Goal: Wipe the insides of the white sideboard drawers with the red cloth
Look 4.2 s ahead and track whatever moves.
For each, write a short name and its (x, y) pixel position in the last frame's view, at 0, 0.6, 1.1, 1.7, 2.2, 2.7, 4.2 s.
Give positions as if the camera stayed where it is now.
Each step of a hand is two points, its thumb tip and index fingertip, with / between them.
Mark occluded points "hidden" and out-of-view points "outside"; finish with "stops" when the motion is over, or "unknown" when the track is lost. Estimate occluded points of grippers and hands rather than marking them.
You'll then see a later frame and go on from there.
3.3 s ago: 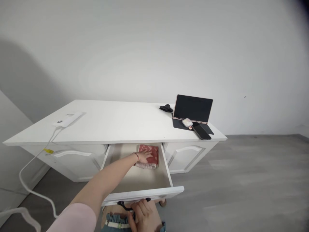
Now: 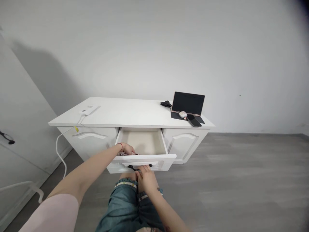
red patterned cloth: (126, 153) (97, 159) (109, 158) (145, 159) (159, 163) (138, 170) (153, 159)
left hand: (132, 159)/(133, 159) (101, 158)/(97, 155) (114, 167)/(108, 158) (147, 169)/(151, 157) (159, 172)/(164, 164) (130, 174)/(140, 167) (150, 166)/(158, 158)
right hand: (138, 172)/(136, 170) (166, 158)/(166, 154) (164, 153)/(163, 149) (167, 150)/(164, 147) (167, 148)/(164, 147) stops

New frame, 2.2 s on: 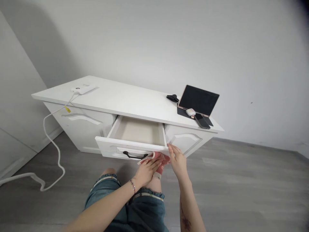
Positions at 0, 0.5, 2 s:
red patterned cloth: (157, 160) (131, 164) (151, 156)
left hand: (155, 171)/(162, 163) (122, 167)/(134, 162) (147, 163)/(156, 156)

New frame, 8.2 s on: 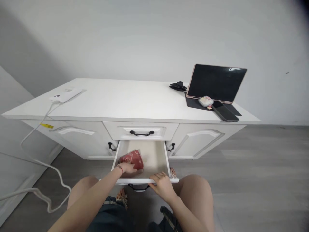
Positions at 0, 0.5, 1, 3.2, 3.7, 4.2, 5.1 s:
red patterned cloth: hidden hidden (141, 146) hidden hidden (144, 147) (130, 173)
right hand: (150, 183)/(150, 180) (150, 185)/(149, 182) (149, 183)/(150, 182) (148, 183)/(150, 183) (148, 184)/(149, 182) (148, 183)/(149, 181) (166, 181)/(165, 179)

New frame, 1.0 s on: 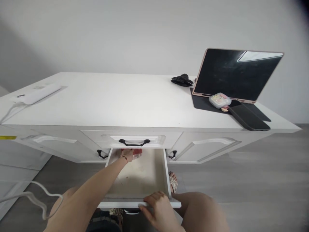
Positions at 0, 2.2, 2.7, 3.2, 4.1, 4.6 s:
red patterned cloth: (136, 153) hidden hidden (140, 154) (120, 189) outside
white drawer with black handle: (137, 180) (135, 183) (137, 180) (136, 181) (134, 183) (132, 174)
right hand: (142, 207)/(143, 205) (140, 209)/(144, 207) (141, 208)/(143, 204) (140, 208)/(142, 203) (163, 206)/(162, 201) (160, 187)/(162, 184)

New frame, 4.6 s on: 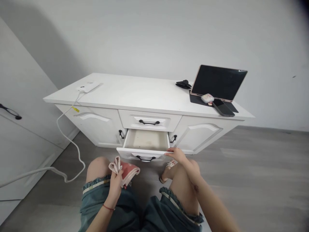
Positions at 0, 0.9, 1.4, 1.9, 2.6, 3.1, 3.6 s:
red patterned cloth: (126, 171) (159, 157) (162, 160) (131, 157) (147, 156) (149, 165) (141, 167)
white drawer with black handle: (146, 145) (147, 143) (148, 142) (148, 143) (147, 143) (147, 140) (148, 136)
left hand: (125, 168)/(122, 164) (164, 157)/(159, 153) (162, 158)/(159, 156) (136, 156)/(133, 154) (151, 157)/(148, 155) (145, 167)/(145, 163) (137, 171)/(135, 167)
right hand: (165, 153)/(166, 152) (172, 145)/(170, 149) (172, 145)/(171, 150) (171, 146)/(170, 149) (168, 149)/(168, 150) (167, 147)/(168, 146) (165, 136)/(167, 134)

